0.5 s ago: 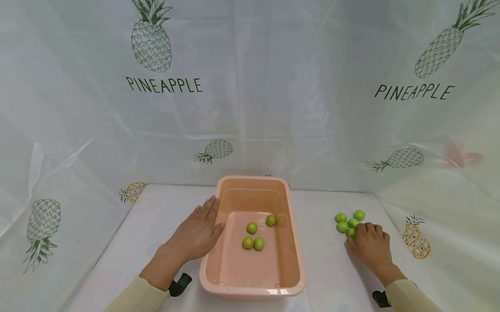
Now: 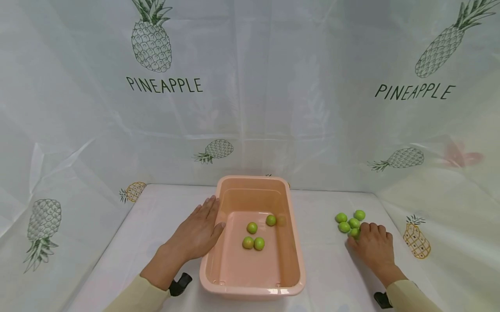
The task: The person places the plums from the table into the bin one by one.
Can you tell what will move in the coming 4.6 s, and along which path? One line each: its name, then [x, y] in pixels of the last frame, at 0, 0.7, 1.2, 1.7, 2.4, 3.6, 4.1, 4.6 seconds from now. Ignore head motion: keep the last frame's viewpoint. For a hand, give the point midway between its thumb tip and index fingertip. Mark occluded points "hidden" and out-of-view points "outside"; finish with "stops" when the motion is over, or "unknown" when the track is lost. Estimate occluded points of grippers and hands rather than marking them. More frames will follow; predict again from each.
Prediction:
green plum: [355, 232] [342, 219] [325, 210] [300, 198] [270, 207] [261, 232] stops
right hand: [363, 240] [350, 228] [333, 216] [306, 203] [275, 213] [276, 209] [295, 198] [348, 200]

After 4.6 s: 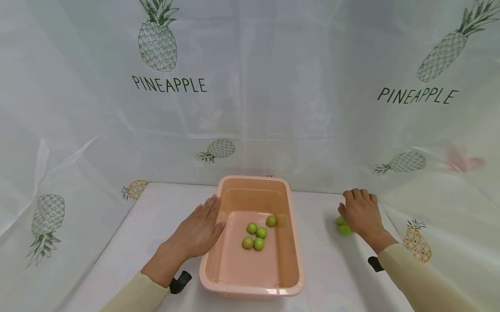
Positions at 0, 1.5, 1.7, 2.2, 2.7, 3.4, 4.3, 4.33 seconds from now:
green plum: hidden [359, 219] [363, 222] [371, 219] [352, 208] [303, 190] [264, 195] [264, 195]
right hand: [349, 203] [370, 224] [374, 227] [379, 227] [360, 215] [310, 194] [270, 200] [270, 200]

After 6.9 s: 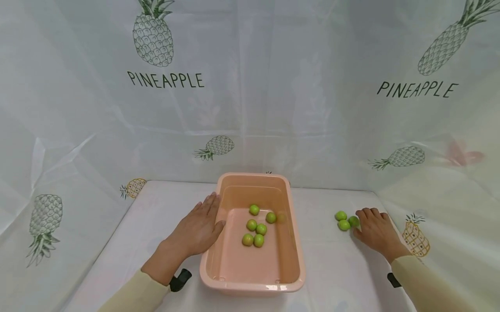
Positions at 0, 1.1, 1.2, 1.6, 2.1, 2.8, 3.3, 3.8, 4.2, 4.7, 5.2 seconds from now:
green plum: [354, 222] [358, 217] [355, 215] [336, 207] [295, 192] [250, 236] [251, 238] [246, 230] [252, 252] stops
right hand: [362, 224] [365, 223] [363, 222] [345, 212] [302, 198] [254, 241] [253, 242] [250, 237] [251, 237] [254, 233] [273, 215]

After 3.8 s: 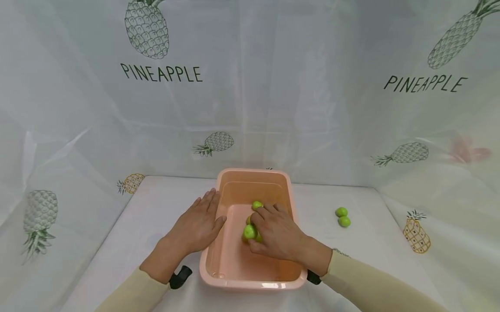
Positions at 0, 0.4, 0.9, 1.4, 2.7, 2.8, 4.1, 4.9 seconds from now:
green plum: [249, 231] [257, 254] stops
green plum: [344, 221] [344, 221] [344, 221] [344, 221] [344, 222] [343, 221] [325, 200] [264, 196]
right hand: [252, 236] [253, 235] [256, 231] [275, 213] [352, 225] [351, 226] [331, 205] [267, 200]

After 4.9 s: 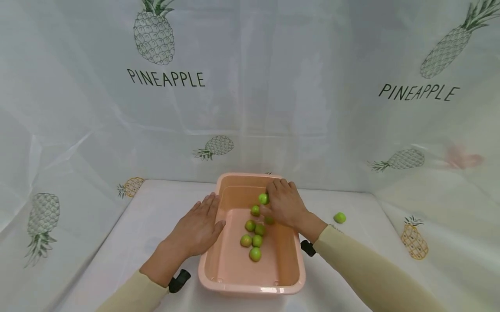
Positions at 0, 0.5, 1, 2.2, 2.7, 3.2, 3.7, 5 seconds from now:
green plum: [263, 198] [263, 198] [261, 218] stops
green plum: [340, 218] [340, 218] [340, 218] [340, 218] [339, 217] [339, 217] [338, 218] [278, 200]
right hand: [266, 203] [266, 203] [267, 201] [298, 186] [343, 205] [346, 220] [346, 224] [282, 204]

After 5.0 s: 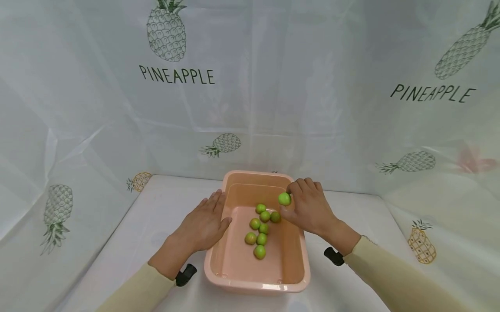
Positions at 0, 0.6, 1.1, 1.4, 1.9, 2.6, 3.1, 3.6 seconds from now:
green plum: [284, 198] [277, 211] [270, 215] [257, 224] [251, 229] [256, 268] stops
right hand: [288, 203] [281, 217] [274, 220] [262, 227] [254, 233] [284, 211] [297, 216] [302, 217]

